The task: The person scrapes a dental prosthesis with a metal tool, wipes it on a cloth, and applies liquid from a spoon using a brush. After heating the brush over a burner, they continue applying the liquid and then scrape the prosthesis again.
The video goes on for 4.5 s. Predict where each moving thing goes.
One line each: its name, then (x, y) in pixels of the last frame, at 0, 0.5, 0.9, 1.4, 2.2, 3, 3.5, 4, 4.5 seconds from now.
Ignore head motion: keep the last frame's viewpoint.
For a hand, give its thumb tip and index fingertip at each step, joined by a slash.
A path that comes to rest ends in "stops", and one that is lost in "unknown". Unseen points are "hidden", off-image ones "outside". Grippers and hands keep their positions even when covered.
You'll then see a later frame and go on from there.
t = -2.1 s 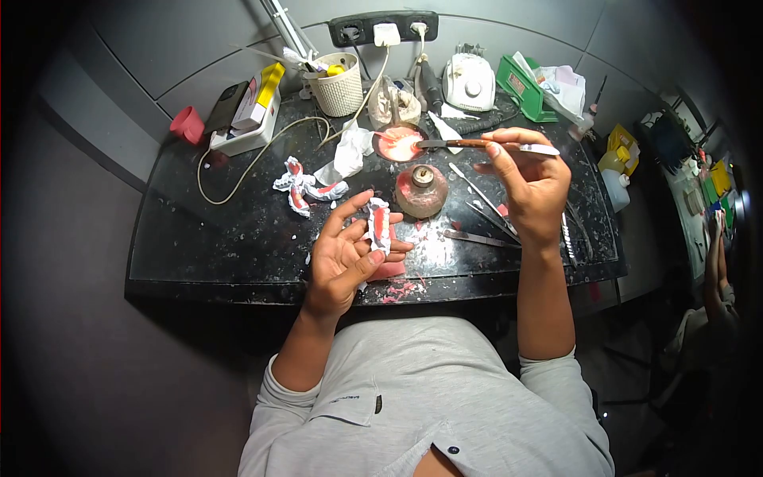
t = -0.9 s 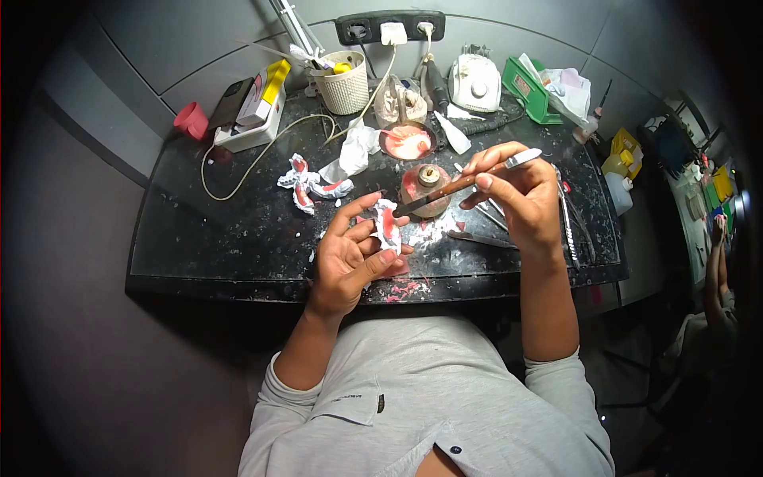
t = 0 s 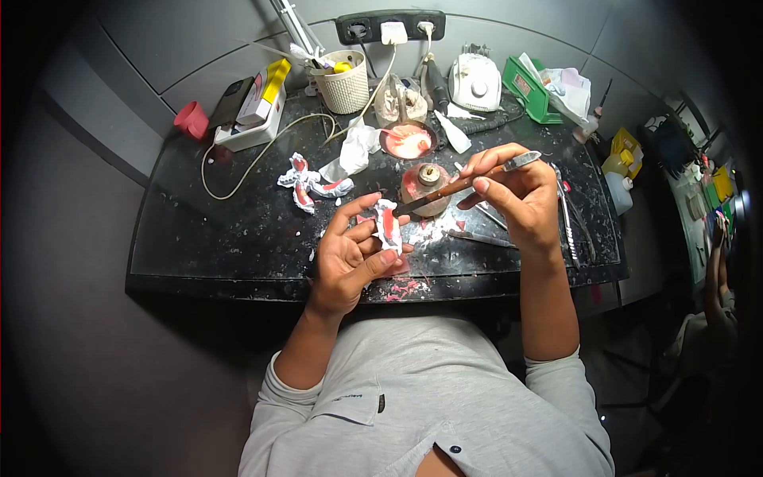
wooden-handled wax knife: (457, 186) (457, 190) (457, 194) (478, 180) (498, 151) (492, 154) (488, 159) (457, 184) (457, 185)
left hand: (392, 246)/(376, 192) (393, 247)/(375, 192) (391, 248)/(374, 192) (391, 244)/(373, 192) (396, 245)/(370, 190) (403, 253)/(374, 196) stops

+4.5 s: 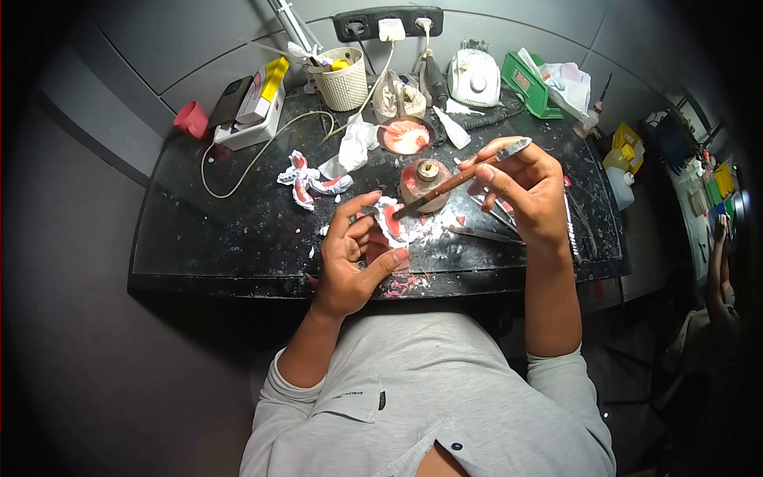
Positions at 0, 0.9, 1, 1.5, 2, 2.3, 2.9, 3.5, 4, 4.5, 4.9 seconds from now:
wooden-handled wax knife: (455, 180) (456, 188) (456, 187) (458, 182) (459, 184) (476, 165) (486, 148) (457, 189) (460, 188) (484, 134) (484, 135)

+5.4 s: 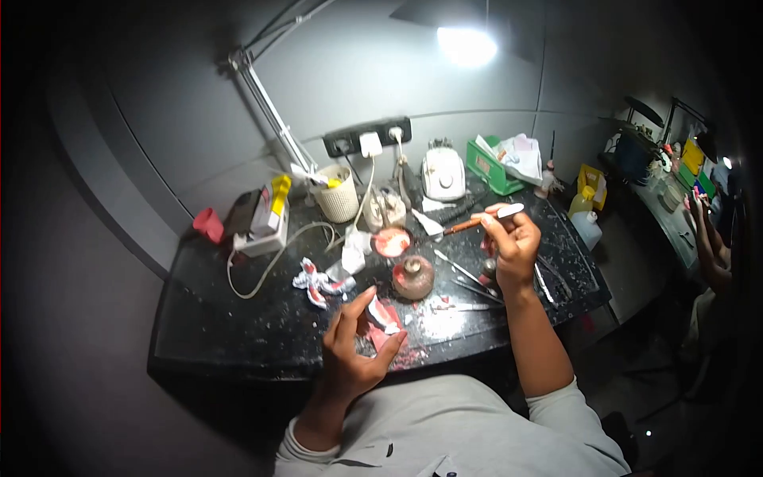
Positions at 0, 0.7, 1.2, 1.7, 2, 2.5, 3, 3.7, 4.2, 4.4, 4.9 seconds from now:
white dental cast with pink wax: (380, 315) (361, 281) (284, 230) (287, 228) (286, 229) (292, 228) (293, 230) (294, 231) (307, 232) stops
wooden-handled wax knife: (471, 223) (458, 235) stops
left hand: (397, 329)/(372, 289) (368, 293)/(361, 249) (305, 237)/(271, 209) (309, 234)/(276, 208) (306, 236)/(271, 210) (311, 235)/(275, 210) (311, 236)/(281, 211) (312, 238)/(282, 210) (321, 241)/(294, 211) (318, 243)/(294, 214) (316, 240)/(289, 209)
right hand: (486, 214)/(489, 208) (478, 220)/(478, 212) (476, 221)/(478, 214) (474, 222)/(476, 217) (474, 220)/(476, 216) (473, 220)/(475, 214) (474, 226)/(476, 222) stops

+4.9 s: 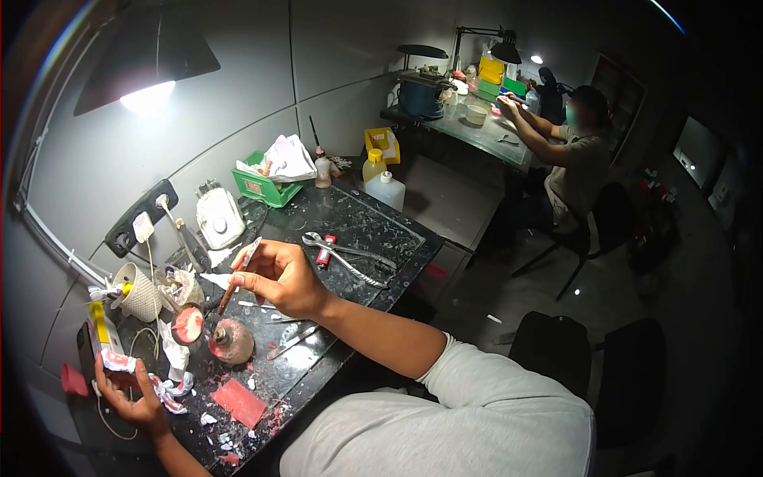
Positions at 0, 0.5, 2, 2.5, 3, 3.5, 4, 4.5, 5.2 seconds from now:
white dental cast with pink wax: (118, 361) (118, 361) (186, 387) (205, 393) (204, 394) (202, 394) (200, 392) (190, 390) (188, 383)
wooden-handled wax knife: (230, 290) (230, 290) (224, 310) (213, 353) (214, 356) (214, 356) (213, 359) (227, 304) (216, 291)
left hand: (131, 361)/(96, 347) (131, 361)/(96, 348) (204, 401)/(169, 367) (219, 407)/(191, 370) (219, 407)/(190, 371) (218, 407)/(188, 372) (216, 409)/(185, 370) (209, 405)/(176, 369) (211, 394)/(168, 365)
right hand: (236, 276)/(236, 265) (237, 277)/(235, 266) (232, 287)/(229, 277) (221, 343)/(214, 324) (218, 348)/(212, 330) (221, 344)/(214, 324) (223, 347)/(213, 328) (234, 286)/(234, 275) (225, 281)/(225, 267)

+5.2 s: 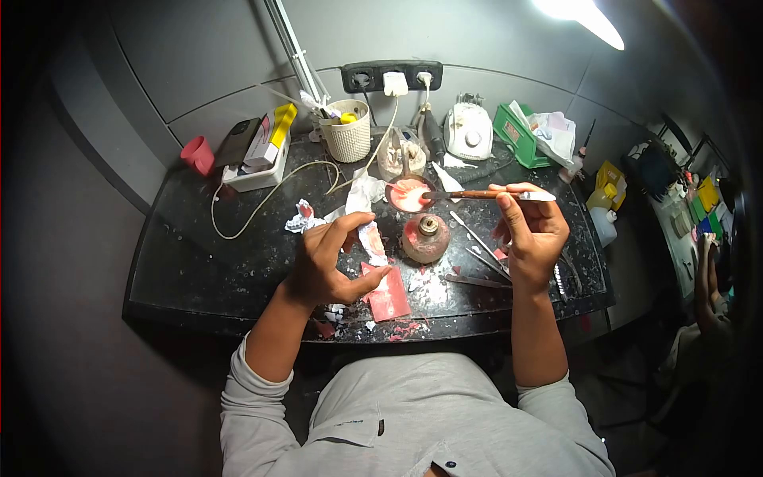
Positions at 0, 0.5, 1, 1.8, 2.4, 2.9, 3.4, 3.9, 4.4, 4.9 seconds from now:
white dental cast with pink wax: (372, 243) (374, 244) (376, 250) (376, 251) (385, 258) stops
wooden-handled wax knife: (483, 194) (485, 208) (484, 209) (498, 194) (478, 211) (451, 224) stops
left hand: (383, 268)/(369, 213) (383, 270)/(368, 214) (386, 273)/(374, 222) (385, 274)/(372, 223) (394, 280)/(380, 231) (392, 284)/(382, 233) (391, 285)/(382, 234) (390, 285)/(381, 234) stops
right hand: (502, 194)/(508, 184) (510, 196)/(514, 190) (512, 198)/(515, 189) (525, 187)/(527, 182) (507, 199)/(509, 190) (475, 212)/(479, 201) (471, 215)/(473, 203) (476, 211)/(477, 201) (471, 213)/(473, 202) (482, 208)/(481, 201)

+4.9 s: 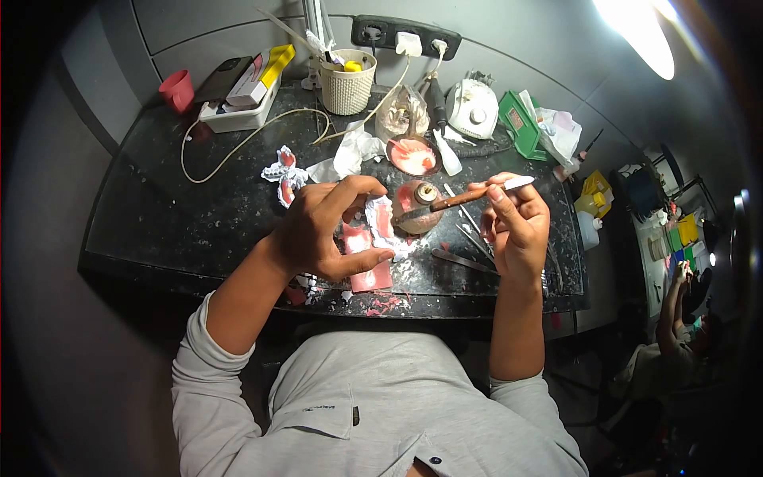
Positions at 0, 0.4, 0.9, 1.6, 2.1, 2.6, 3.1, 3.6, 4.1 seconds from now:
wooden-handled wax knife: (458, 199) (495, 168) (492, 168) (464, 197) (467, 192) (491, 174) (479, 192) (458, 199) (461, 200)
right hand: (495, 186)/(493, 178) (530, 171)/(534, 164) (523, 171)/(528, 164) (497, 192)/(503, 181) (500, 188)/(505, 179) (520, 178)/(527, 170) (514, 186)/(518, 176) (488, 192)/(492, 179) (492, 190)/(495, 178)

